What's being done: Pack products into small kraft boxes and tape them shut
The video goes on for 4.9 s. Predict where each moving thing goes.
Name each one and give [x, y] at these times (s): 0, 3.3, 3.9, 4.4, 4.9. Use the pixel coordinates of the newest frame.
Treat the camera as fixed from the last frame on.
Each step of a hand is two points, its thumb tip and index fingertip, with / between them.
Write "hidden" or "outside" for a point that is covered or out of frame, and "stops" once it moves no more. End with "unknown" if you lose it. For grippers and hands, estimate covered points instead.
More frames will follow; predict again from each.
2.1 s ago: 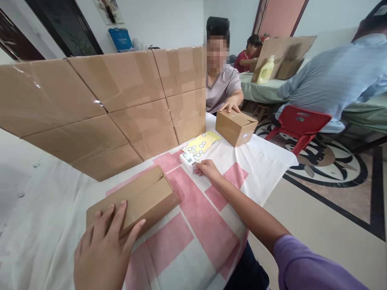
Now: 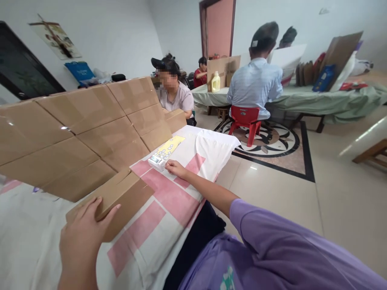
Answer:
small kraft box with label: [115, 205] [105, 196] [102, 197] [76, 215] [99, 200]
left hand: [114, 204]/[102, 197] [105, 225]/[66, 230] [126, 199]/[105, 191] [110, 199]/[93, 191] [113, 196]/[101, 189]
right hand: [165, 168]/[170, 170] [129, 184]/[126, 189] [85, 186]/[92, 190] unknown

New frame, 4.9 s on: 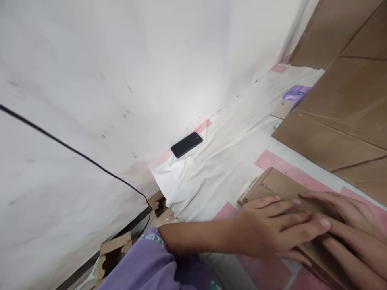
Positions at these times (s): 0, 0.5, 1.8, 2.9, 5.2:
small kraft box with label: [296, 222] [296, 221] [293, 218] [270, 203] [271, 198]
strip of clear tape: hidden hidden [309, 222] [294, 211] [276, 209]
left hand: [313, 262]/[322, 225] [300, 247]/[309, 239] [296, 245]/[315, 238] [303, 252]/[327, 251] unknown
right hand: [315, 232]/[297, 213] [330, 225]/[327, 235] [317, 221]/[329, 234] [326, 210]/[328, 215] outside

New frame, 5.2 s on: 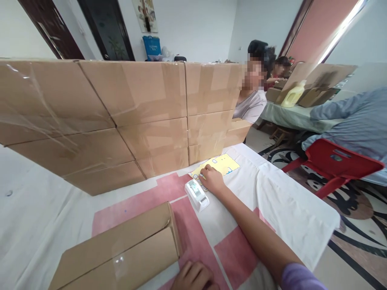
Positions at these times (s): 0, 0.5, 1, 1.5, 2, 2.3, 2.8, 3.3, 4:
small kraft box with label: [118, 254] [118, 254] [107, 251] [96, 248] [96, 252] [97, 252] [99, 250] [103, 247] [115, 240]
small blue-edged sticker: hidden hidden [194, 169] [168, 219] [150, 246] [149, 249] [148, 247] [270, 169] [270, 169]
right hand: [200, 175]/[201, 176] [207, 169]/[204, 170] [196, 170]/[196, 173] [175, 222]/[174, 226] [157, 245]/[157, 241] [156, 246]/[157, 242] [153, 245]/[152, 212] [154, 241]/[151, 211] [158, 255]/[154, 208]

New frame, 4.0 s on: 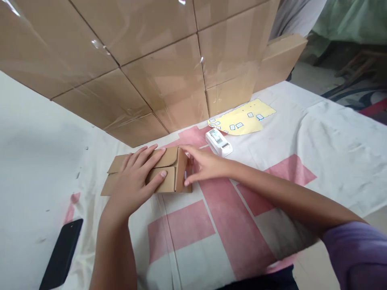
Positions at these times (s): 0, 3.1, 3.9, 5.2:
small kraft box with label: [150, 172] [314, 81] stops
small kraft box: hidden [82, 252] outside outside
right hand: [183, 182]/[175, 149] [122, 230]/[121, 236] [150, 257]/[135, 266] [160, 264]/[146, 275]

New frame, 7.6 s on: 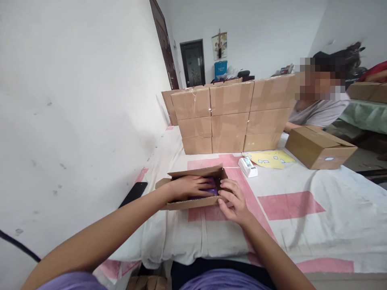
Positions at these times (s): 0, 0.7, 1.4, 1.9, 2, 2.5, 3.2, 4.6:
small kraft box: [193, 189] [195, 186] [199, 176] [200, 179] stops
left hand: [198, 194]/[215, 199] [181, 203]/[182, 202] [187, 186]/[180, 166] [189, 187]/[187, 177] [189, 189]/[188, 178] [200, 173]/[202, 156] [207, 191]/[201, 171] [207, 189]/[201, 173]
right hand: [220, 199]/[216, 194] [218, 190]/[214, 176] [217, 185]/[217, 174] [220, 186]/[224, 173] [222, 186]/[223, 173] [224, 187]/[217, 179] [251, 165]/[254, 167] unknown

